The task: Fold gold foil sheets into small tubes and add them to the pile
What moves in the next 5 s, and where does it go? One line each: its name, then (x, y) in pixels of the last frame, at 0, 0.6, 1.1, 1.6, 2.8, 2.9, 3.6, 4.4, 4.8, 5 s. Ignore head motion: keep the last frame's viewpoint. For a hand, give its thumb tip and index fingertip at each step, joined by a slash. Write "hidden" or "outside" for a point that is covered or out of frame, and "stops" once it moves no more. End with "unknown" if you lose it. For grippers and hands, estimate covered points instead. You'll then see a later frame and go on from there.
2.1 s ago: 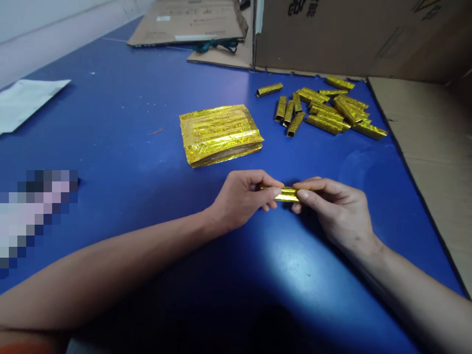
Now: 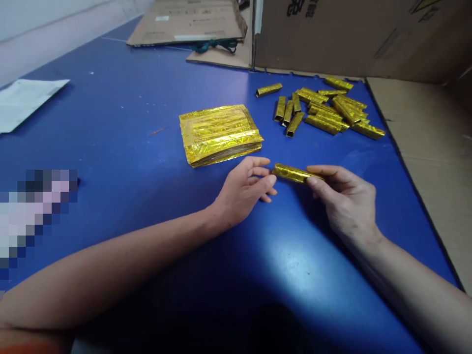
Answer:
small gold foil tube: (294, 175) (301, 145) stops
dark lidded cup with straw: hidden hidden hidden (133, 229) (39, 127) stops
gold foil sheet with tan paper backing: (220, 131) (220, 131) (220, 131) (220, 131) (219, 126) (218, 125) (211, 121) (277, 253) (279, 245) (283, 234)
left hand: (274, 178)/(270, 165) (284, 214)/(278, 217) unknown
right hand: (308, 178)/(308, 169) (314, 171)/(321, 152) (315, 170)/(317, 158) (314, 171)/(312, 164) (314, 171)/(307, 170) (314, 171)/(306, 170) (313, 171)/(308, 169) (325, 224)/(312, 209) (294, 310)/(281, 237) (310, 270)/(290, 236)

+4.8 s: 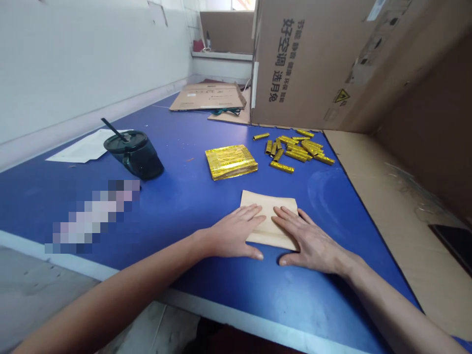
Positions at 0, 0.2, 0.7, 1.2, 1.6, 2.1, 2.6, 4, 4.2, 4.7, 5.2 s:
gold foil sheet with tan paper backing: (268, 218) (271, 214) (274, 209) (274, 212) (275, 215) (273, 217) (273, 219) (282, 217) stops
left hand: (262, 259)/(265, 218) (265, 242)/(269, 215) (259, 214)/(262, 215) (257, 213)/(259, 215) (253, 210)/(252, 202) (257, 210)/(251, 206) (260, 214)/(255, 212) (262, 205)/(258, 205) stops
right hand: (280, 261)/(271, 218) (290, 239)/(276, 217) (292, 226)/(283, 222) (297, 216)/(291, 217) (295, 212)/(297, 219) (294, 215)/(297, 220) (294, 216)/(295, 219) (306, 208)/(304, 213) (305, 208)/(304, 213) (307, 206)/(308, 211) (308, 203)/(306, 211)

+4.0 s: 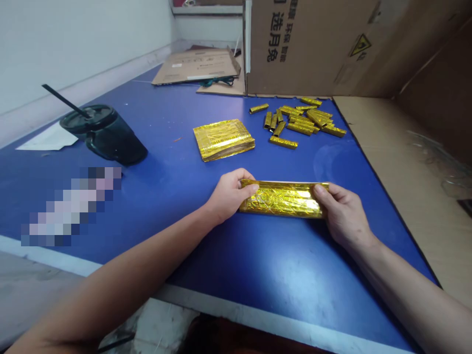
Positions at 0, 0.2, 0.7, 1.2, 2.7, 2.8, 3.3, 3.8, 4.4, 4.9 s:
left hand: (259, 186)/(254, 186) (256, 184)/(254, 184) (256, 184)/(256, 183) (256, 186)/(257, 186) (303, 251)/(302, 204) (303, 255)/(300, 201) (283, 229)/(262, 188) (329, 229)/(308, 182) (285, 230)/(276, 187) (286, 230)/(276, 187)
right hand: (312, 187)/(309, 193) (311, 187)/(309, 193) (313, 184)/(314, 190) (315, 182)/(311, 190) (261, 229)/(260, 190) (271, 219)/(271, 185) (279, 214)/(281, 182) (282, 216)/(278, 185) (290, 199)/(305, 171) (283, 216)/(286, 182)

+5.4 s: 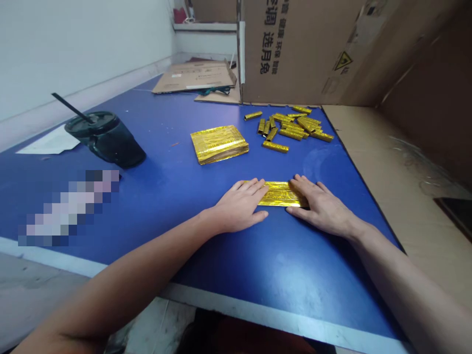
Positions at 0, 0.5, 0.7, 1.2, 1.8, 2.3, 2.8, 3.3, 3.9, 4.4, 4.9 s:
left hand: (267, 214)/(268, 188) (256, 191)/(264, 190) (254, 187)/(257, 190) (272, 214)/(272, 190) (288, 250)/(281, 201) (281, 238)/(267, 195) (269, 207)/(267, 191) (279, 216)/(278, 213) (281, 229)/(276, 213) (287, 221)/(278, 188) (279, 228)/(269, 187)
right hand: (288, 207)/(290, 182) (299, 189)/(297, 193) (299, 186)/(299, 191) (294, 193)/(293, 194) (261, 227)/(263, 192) (274, 212)/(278, 186) (277, 211)/(278, 187) (280, 208)/(277, 187) (285, 205)/(275, 191) (277, 215)/(274, 191) (270, 218)/(278, 186)

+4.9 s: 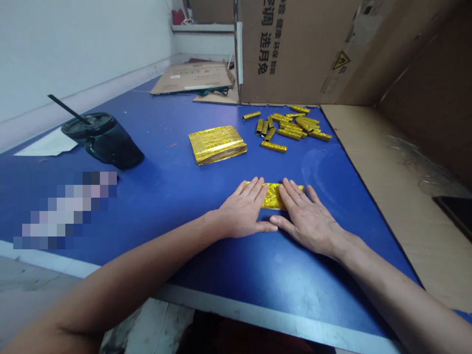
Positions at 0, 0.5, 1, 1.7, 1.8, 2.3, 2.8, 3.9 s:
gold foil sheet with tan paper backing: (273, 196) (273, 196) (272, 194) (267, 194) (266, 195) (267, 200) (271, 206) (277, 194)
left hand: (276, 228)/(267, 187) (275, 225)/(264, 185) (299, 243)/(288, 192) (271, 196)/(268, 179) (268, 195)/(267, 178) (264, 205)/(270, 183) (267, 207)/(256, 174) (267, 189)/(268, 192)
right hand: (267, 219)/(276, 186) (274, 215)/(283, 187) (275, 214)/(282, 186) (270, 234)/(276, 199) (270, 238)/(274, 202) (288, 202)/(282, 196) (283, 212)/(275, 204) (300, 199)/(294, 187)

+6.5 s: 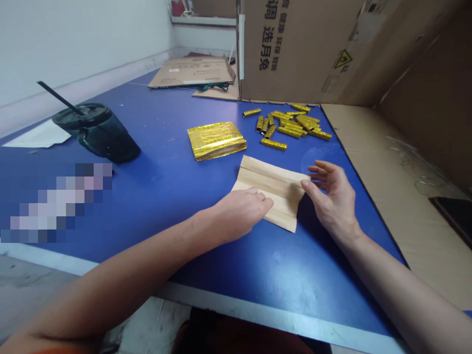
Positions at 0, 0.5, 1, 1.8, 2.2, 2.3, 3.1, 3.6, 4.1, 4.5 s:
left hand: (253, 210)/(262, 212) (258, 208)/(268, 201) (247, 195)/(249, 199) (251, 191)/(248, 192) (251, 191)/(248, 191) (250, 191)/(248, 190) (245, 188)/(245, 184) (278, 241)/(270, 206) (269, 238)/(259, 201) (266, 207)/(259, 197)
right hand: (305, 181)/(315, 164) (290, 216)/(282, 213) (290, 204)/(287, 209) (290, 204)/(286, 198) (291, 205)/(288, 201) (290, 204)/(288, 201) (286, 212)/(273, 208) (286, 213)/(274, 210) (281, 226)/(286, 221) (269, 237)/(269, 215)

